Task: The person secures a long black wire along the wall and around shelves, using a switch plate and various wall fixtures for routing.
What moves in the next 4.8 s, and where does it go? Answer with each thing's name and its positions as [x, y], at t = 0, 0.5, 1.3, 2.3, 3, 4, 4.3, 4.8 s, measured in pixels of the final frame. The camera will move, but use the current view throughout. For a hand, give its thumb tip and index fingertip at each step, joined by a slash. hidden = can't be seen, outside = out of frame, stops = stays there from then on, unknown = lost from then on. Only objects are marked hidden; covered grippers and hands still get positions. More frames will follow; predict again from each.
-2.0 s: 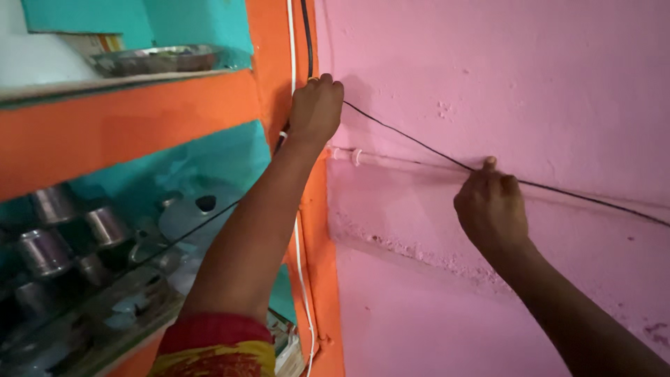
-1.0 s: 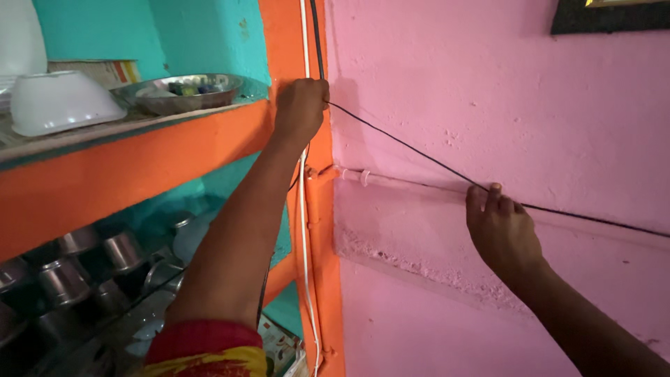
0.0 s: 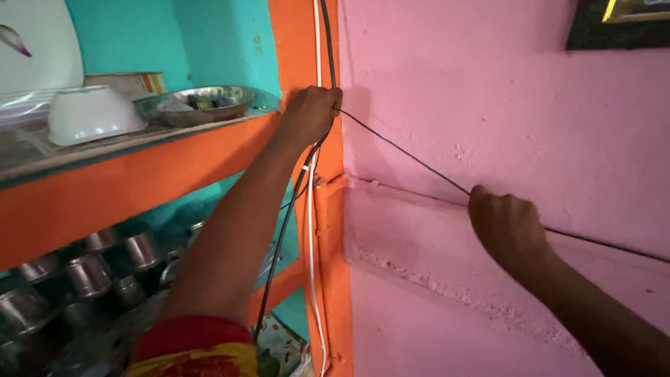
long thin black wire: [414, 158] [409, 149] [384, 118] [338, 110] [338, 124] [344, 146] [345, 151] [344, 152]
left hand: [333, 109]/[332, 108] [334, 110]/[331, 108] [339, 112]/[330, 107] [329, 111]/[318, 96] [317, 122]/[313, 122] [323, 146]/[307, 140] [321, 149]/[302, 143] [320, 151]/[302, 144]
right hand: [488, 205]/[489, 213] [494, 198]/[494, 203] [422, 140]/[426, 146] [345, 120]/[348, 114] [361, 130]/[344, 115] [315, 182]/[313, 176] [306, 185]/[301, 186] [305, 186]/[301, 188]

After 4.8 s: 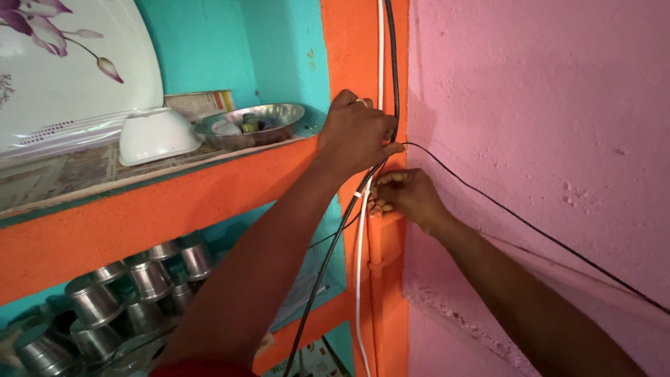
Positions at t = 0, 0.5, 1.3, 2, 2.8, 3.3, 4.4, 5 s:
long thin black wire: [431, 156] [435, 160] [433, 175] [452, 193] [457, 185] [380, 214] [373, 206] [364, 214]
left hand: [401, 153]/[380, 143] [402, 154]/[381, 145] [399, 156]/[389, 151] [385, 165]/[388, 166] [341, 222]/[346, 217] [330, 196]/[338, 198] [328, 189]/[329, 191] [326, 211]/[324, 215]
right hand: [378, 190]/[374, 192] [373, 190]/[372, 194] [382, 189]/[385, 194] [398, 188]/[393, 193] [395, 187]/[400, 190] [408, 212]/[401, 203] [423, 167]/[425, 168] [412, 175]/[416, 172]

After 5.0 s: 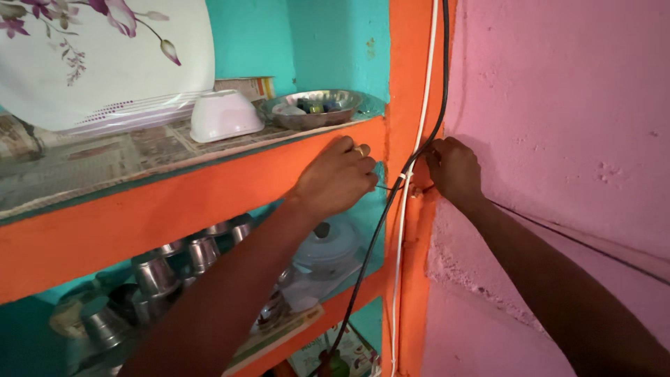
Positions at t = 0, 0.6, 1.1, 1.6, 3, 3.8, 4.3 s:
long thin black wire: [389, 188] [381, 190] [422, 174] [389, 177] [390, 166] [392, 161] [416, 161]
left hand: [361, 183]/[358, 187] [356, 181]/[355, 181] [357, 183]/[356, 182] [333, 184]/[335, 184] [326, 167]/[327, 161] [330, 160]/[330, 151] [294, 164]/[287, 161]
right hand: [429, 155]/[432, 152] [421, 164]/[423, 159] [440, 179]/[439, 175] [429, 174]/[430, 170] [437, 175]/[444, 169] [456, 171]/[446, 166] [464, 168]/[459, 164]

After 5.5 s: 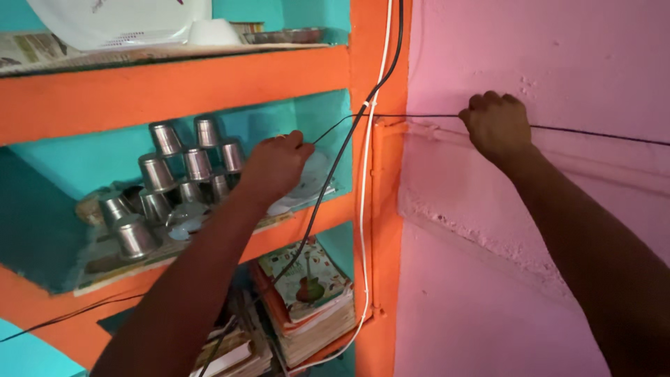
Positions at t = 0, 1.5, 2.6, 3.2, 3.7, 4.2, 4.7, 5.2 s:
long thin black wire: [403, 115] [455, 117] [462, 121] [516, 147] [662, 191] outside outside outside
left hand: [296, 161]/[307, 151] [436, 116]/[438, 115] [433, 121]/[432, 122] [426, 131]/[424, 131] [424, 148]/[422, 118] outside outside outside
right hand: [476, 122]/[471, 122] [475, 121]/[474, 121] [482, 137]/[487, 128] [570, 181]/[564, 152] outside outside unknown

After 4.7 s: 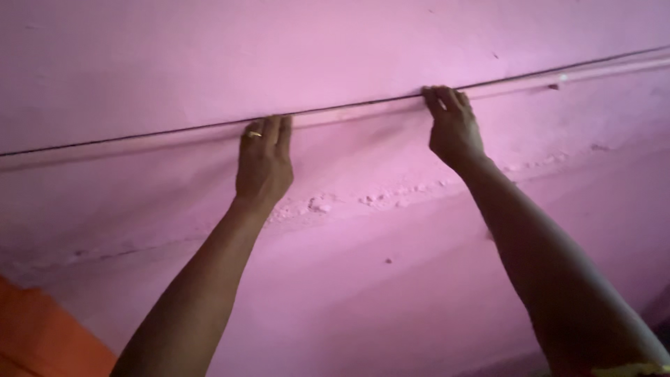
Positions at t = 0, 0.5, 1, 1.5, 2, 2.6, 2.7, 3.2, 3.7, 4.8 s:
long thin black wire: [351, 105] [382, 95] [403, 88] [500, 67] [534, 72] [545, 74] [547, 73] [614, 48] [667, 35] outside
left hand: [279, 147]/[283, 116] [291, 145]/[294, 107] [361, 133]/[353, 92] [449, 110]/[451, 80] [469, 98]/[463, 84] [474, 102]/[461, 83] [475, 101]/[460, 85] [549, 86]/[552, 66] [655, 79]/outside outside
right hand: [444, 121]/[424, 92] [453, 121]/[436, 85] [451, 118]/[427, 84] [570, 97]/[554, 56] [612, 86]/[599, 64] [604, 94]/[599, 64] [606, 94]/[599, 67] [665, 90]/[655, 58] outside outside

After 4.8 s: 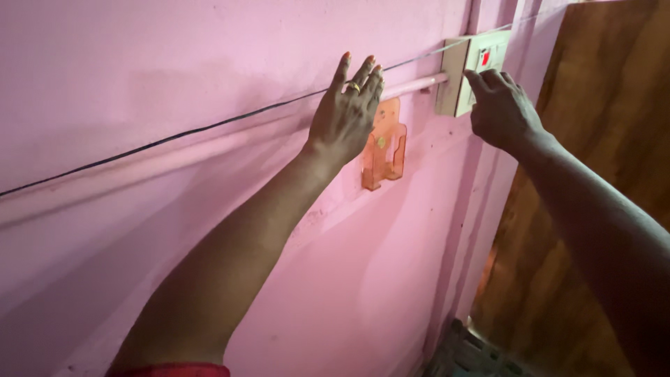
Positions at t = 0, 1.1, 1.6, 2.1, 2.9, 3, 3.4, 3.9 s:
long thin black wire: [309, 94] [348, 82] [344, 88] [323, 94] [169, 158] stops
left hand: [367, 113]/[378, 76] [333, 133]/[332, 95] [330, 134]/[332, 99] [312, 140]/[318, 113] [244, 194]/[235, 198] [212, 218]/[200, 220] outside unknown
right hand: [481, 103]/[470, 72] [424, 59]/[423, 65] [421, 66]/[420, 69] [410, 90]/[408, 67] [313, 117]/[312, 88] [277, 126]/[276, 95] [77, 225]/[21, 189] unknown

